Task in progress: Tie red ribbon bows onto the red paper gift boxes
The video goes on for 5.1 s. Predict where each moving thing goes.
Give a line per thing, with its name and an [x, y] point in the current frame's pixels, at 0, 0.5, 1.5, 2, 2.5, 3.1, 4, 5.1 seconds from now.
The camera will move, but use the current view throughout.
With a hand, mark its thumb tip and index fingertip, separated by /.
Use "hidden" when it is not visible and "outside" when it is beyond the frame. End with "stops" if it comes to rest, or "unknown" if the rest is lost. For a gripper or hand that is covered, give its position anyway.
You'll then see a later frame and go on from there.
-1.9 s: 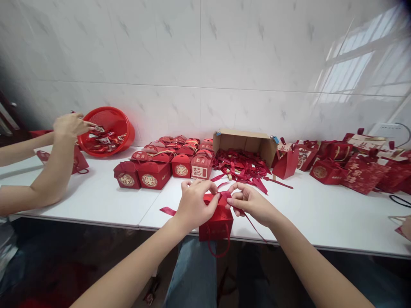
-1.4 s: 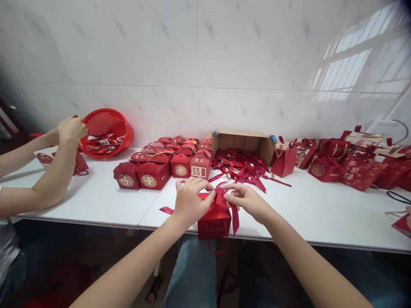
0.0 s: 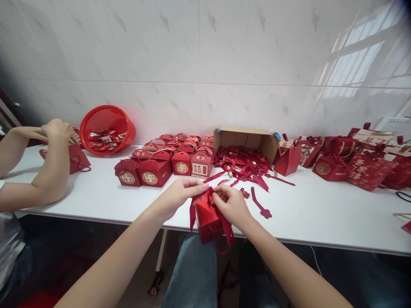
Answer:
red satin ribbon: [210, 193] [211, 196] [210, 198] [213, 201] [212, 201] [210, 203] [208, 206] [208, 206]
left hand: [211, 187]/[205, 198] [209, 169]/[212, 171] [209, 195]/[207, 195] [211, 201]/[210, 193] [207, 201]/[209, 201] [204, 201]/[209, 197] [205, 205]/[209, 204] [210, 199]/[205, 207]
right hand: [214, 195]/[211, 196] [211, 194]/[212, 205] [212, 200]/[210, 203] [215, 197]/[212, 206] [221, 206]/[219, 202] [220, 201]/[208, 199] [219, 210]/[204, 213] [218, 210]/[202, 215]

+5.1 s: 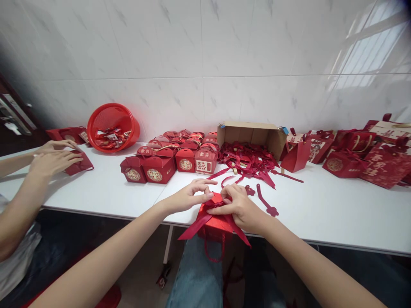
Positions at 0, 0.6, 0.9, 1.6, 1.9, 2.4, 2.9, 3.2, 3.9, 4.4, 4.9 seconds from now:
red paper gift box with cord handle: [216, 220] [216, 221] [216, 221] [216, 221] [215, 223] [215, 223] [215, 224] [216, 221] [245, 202] [328, 178] [328, 178]
red satin ribbon: [212, 204] [215, 202] [219, 204] [219, 203] [219, 205] [221, 204] [221, 208] [223, 203] [246, 184] [332, 167] [332, 167]
left hand: [214, 197]/[208, 205] [219, 197]/[213, 201] [221, 201]/[206, 203] [220, 201]/[215, 206] [219, 204]/[215, 207] [219, 202]/[216, 206] [220, 207]/[216, 208] [222, 201]/[212, 205] [199, 198]/[198, 191] stops
right hand: [222, 208]/[206, 212] [227, 202]/[216, 209] [228, 195]/[234, 196] [229, 196]/[240, 196] [234, 193]/[247, 194] [230, 201]/[231, 202] [230, 195]/[234, 201] [235, 194]/[232, 199] [247, 212]/[270, 183] [282, 201]/[297, 191] [283, 200]/[292, 195]

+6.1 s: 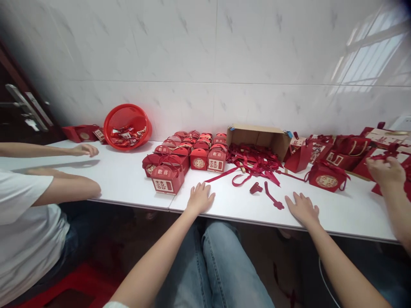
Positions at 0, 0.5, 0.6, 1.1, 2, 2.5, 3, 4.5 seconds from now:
red paper gift box with cord handle: [168, 176] [168, 176] [168, 176] [170, 178] [170, 177] [172, 178] [180, 181] [208, 185]
red satin ribbon: [240, 179] [240, 179] [240, 179] [240, 179] [240, 179] [240, 179] [240, 179] [230, 209]
left hand: [213, 194]/[210, 188] [213, 195]/[210, 188] [213, 195]/[210, 188] [179, 171]/[165, 169] [180, 176]/[156, 166] [181, 184]/[157, 173] [187, 190]/[168, 174] [228, 205]/[221, 215]
right hand: [287, 195]/[294, 193] [289, 196]/[294, 194] [289, 196]/[296, 193] [286, 195]/[293, 193] [284, 197]/[292, 195] [284, 197]/[292, 195] [287, 196]/[292, 193] [239, 203]/[242, 213]

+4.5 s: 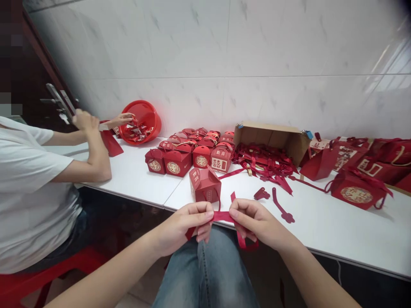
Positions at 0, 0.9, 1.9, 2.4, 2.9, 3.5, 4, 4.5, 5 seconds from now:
red paper gift box with cord handle: [205, 187] [205, 187] [205, 187] [205, 187] [205, 187] [208, 187] [210, 188] [214, 188] [213, 185]
red satin ribbon: [222, 216] [242, 199] [250, 190] [244, 192] [242, 201] [239, 203] [241, 204] [239, 203] [227, 199]
left hand: [216, 213]/[207, 224] [167, 200]/[155, 209] unknown
right hand: [230, 212]/[235, 224] [315, 176]/[310, 196] [260, 112]/[256, 110] [221, 143]/[219, 140] [220, 165]/[221, 163] [220, 168]/[222, 163] [223, 169]/[225, 164] [222, 172]/[225, 167] [216, 167]/[214, 168]

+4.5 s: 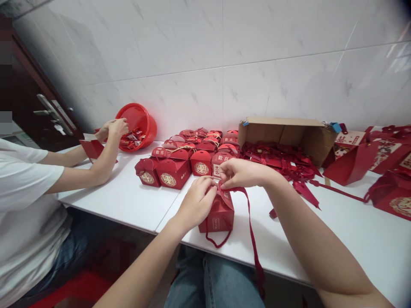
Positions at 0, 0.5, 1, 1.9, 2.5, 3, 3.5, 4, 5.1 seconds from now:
red paper gift box with cord handle: [217, 210] [215, 210] [214, 210] [213, 218] [216, 219] [218, 219] [218, 218] [219, 215] [220, 254]
red satin ribbon: [251, 227] [236, 225] [241, 220] [237, 214] [239, 214] [240, 212] [234, 195] [231, 192] [242, 188]
left hand: [215, 187]/[220, 193] [204, 174]/[206, 178] [204, 203]/[201, 192] [192, 198]/[192, 189] [194, 199]/[192, 183] [195, 201]/[203, 198] [155, 204]/[159, 199] [178, 182]/[189, 187] [180, 165]/[180, 163]
right hand: [226, 189]/[229, 183] [216, 185]/[215, 185] [257, 133]/[252, 134] [207, 190]/[211, 195] [205, 191]/[213, 195] [204, 187]/[212, 195] [245, 227]/[238, 218] [238, 212]/[236, 204] [265, 157]/[260, 161]

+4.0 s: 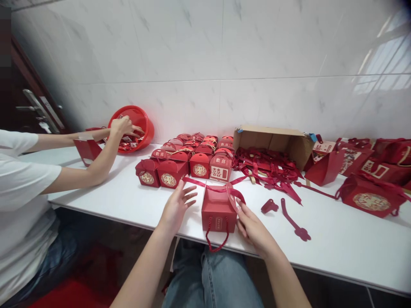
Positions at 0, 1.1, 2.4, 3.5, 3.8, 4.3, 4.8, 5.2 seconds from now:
red paper gift box with cord handle: [219, 210] [227, 232] stops
red satin ribbon: [230, 189] [242, 182] [240, 169] [242, 180] [230, 160] [220, 169] [228, 190] [225, 204]
left hand: [183, 180]/[192, 185] [192, 162]/[190, 161] [204, 123]/[207, 124] [238, 147]/[213, 104] [236, 155]/[215, 113] [221, 156]/[225, 149] [209, 164]/[203, 137] [173, 214]/[176, 205]
right hand: [236, 206]/[233, 201] [259, 158]/[255, 161] [251, 130]/[247, 136] [239, 141]/[233, 140] [236, 146]/[230, 152] [241, 167]/[227, 171] [260, 156]/[253, 161] [282, 212]/[285, 217]

